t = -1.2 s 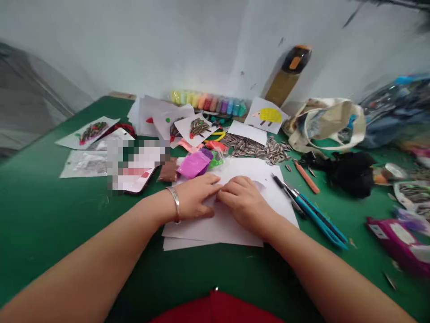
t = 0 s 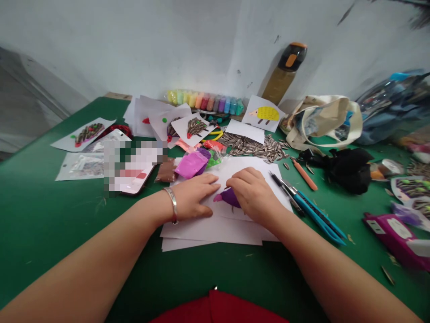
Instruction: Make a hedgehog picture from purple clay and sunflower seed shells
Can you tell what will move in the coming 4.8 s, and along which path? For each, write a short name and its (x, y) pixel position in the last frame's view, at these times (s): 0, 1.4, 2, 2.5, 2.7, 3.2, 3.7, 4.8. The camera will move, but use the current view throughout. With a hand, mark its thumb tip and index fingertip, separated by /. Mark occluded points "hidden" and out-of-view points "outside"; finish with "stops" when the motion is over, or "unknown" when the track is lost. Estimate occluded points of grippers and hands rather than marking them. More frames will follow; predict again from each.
left hand: (212, 213)/(221, 195) (215, 221)/(225, 191) (213, 224)/(224, 191) stops
right hand: (233, 187)/(226, 189) (250, 193)/(240, 192) (233, 199)/(224, 200) stops

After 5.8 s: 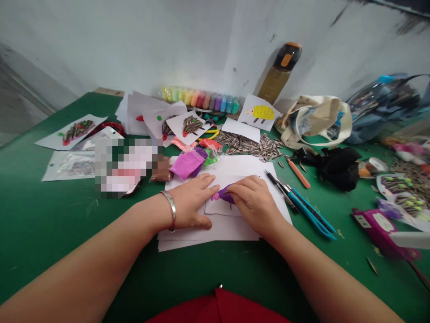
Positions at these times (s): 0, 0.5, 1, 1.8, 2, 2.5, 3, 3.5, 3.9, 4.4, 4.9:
left hand: (210, 226)/(220, 187) (211, 226)/(219, 187) (212, 225)/(218, 186) (217, 229)/(219, 186) (218, 229)/(219, 185) (218, 225)/(219, 186) (216, 210)/(220, 182) (214, 209)/(219, 185) (212, 204)/(217, 186) (212, 206)/(217, 189) (212, 208)/(216, 193)
right hand: (234, 193)/(226, 194) (252, 180)/(246, 180) (251, 180)/(245, 181) (250, 180)/(243, 182) (249, 180)/(243, 182) (250, 180)/(243, 180) stops

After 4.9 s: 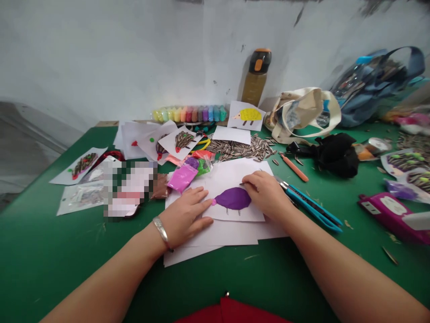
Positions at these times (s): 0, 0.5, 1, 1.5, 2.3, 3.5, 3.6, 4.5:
right hand: (247, 183)/(241, 185) (247, 183)/(241, 185) (247, 183)/(242, 185) (247, 183)/(242, 185) (247, 183)/(241, 185) (219, 204)/(215, 208) stops

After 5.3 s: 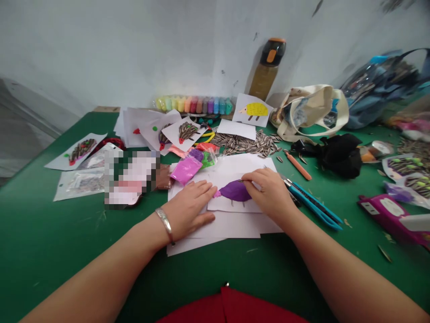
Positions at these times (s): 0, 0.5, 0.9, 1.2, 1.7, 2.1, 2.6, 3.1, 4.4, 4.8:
sunflower seed shell: hidden hidden hidden hidden (244, 179) (245, 179) (246, 177) (250, 173) (246, 178) (247, 178)
left hand: (213, 215)/(218, 191) (214, 218)/(218, 190) (215, 219)/(220, 193) (215, 218)/(221, 191) (218, 218)/(221, 191) (220, 216)/(222, 193) (217, 206)/(222, 185) (215, 204)/(220, 189) (217, 208)/(222, 192) (221, 210)/(224, 192)
right hand: (246, 181)/(240, 182) (249, 180)/(243, 180) (250, 179)/(243, 180) (251, 179)/(244, 179) (250, 179)/(244, 179) (250, 179)/(244, 180) (254, 176)/(247, 178) (258, 175)/(250, 175) (253, 177)/(247, 179) (253, 177)/(246, 179)

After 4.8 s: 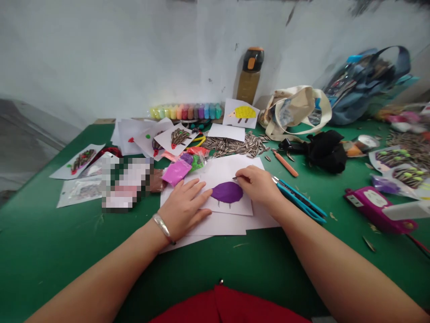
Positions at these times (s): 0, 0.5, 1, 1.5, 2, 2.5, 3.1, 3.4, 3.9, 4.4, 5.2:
paper card with purple clay hedgehog: (226, 194) (226, 194) (226, 194) (226, 194) (226, 194) (226, 194) (226, 194) (226, 194) (226, 194) (226, 194) (217, 191)
left hand: (209, 209)/(212, 192) (221, 212)/(222, 192) (220, 211)/(221, 192) (218, 211)/(220, 191) (217, 212)/(219, 194) (217, 212)/(219, 194) (219, 213)/(220, 195) (220, 213)/(220, 195) (218, 213)/(219, 191) (211, 198)/(212, 188) (187, 179)/(194, 171)
right hand: (241, 177)/(235, 179) (241, 176)/(235, 179) (241, 177)/(235, 177) (242, 174)/(239, 176) (250, 194)/(236, 189) (245, 193)/(231, 186) (237, 190)/(224, 184) (236, 189)/(223, 185) (236, 188)/(222, 182) (235, 192)/(220, 189) (228, 197)/(216, 195)

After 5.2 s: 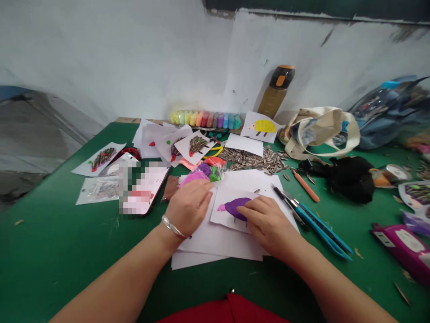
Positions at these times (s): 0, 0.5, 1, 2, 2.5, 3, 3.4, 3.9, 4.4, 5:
bag of pink clay: (193, 179) (204, 184) (210, 188) (218, 197) (222, 204) (222, 203) (211, 190) (202, 188) stops
bag of purple clay: (204, 170) (212, 174) (218, 183) (226, 185) stops
bag of green clay: (215, 174) (210, 174) (204, 174) (207, 175) (209, 176) (201, 162) (179, 171) stops
bag of red-orange clay: (214, 161) (214, 161) (214, 161) (214, 161) (222, 159) (225, 157) stops
bag of black clay: hidden hidden hidden hidden hidden hidden hidden (209, 165) (217, 192) (225, 204)
left hand: (209, 193)/(216, 185) (205, 189)/(206, 172) (208, 194)/(212, 172) (213, 198)/(217, 184) (217, 207)/(222, 190) (219, 207)/(222, 190) (209, 196)/(210, 179) (205, 186)/(202, 166) (219, 198)/(217, 185) (228, 204)/(222, 196)
right hand: (248, 216)/(235, 212) (249, 209)/(238, 208) (222, 191)/(216, 177) (227, 166)/(218, 163) (229, 159)/(221, 158) (212, 160)/(211, 165) (215, 168)/(222, 171) (215, 172)/(210, 163) (237, 193)/(232, 192) (246, 195)/(248, 205)

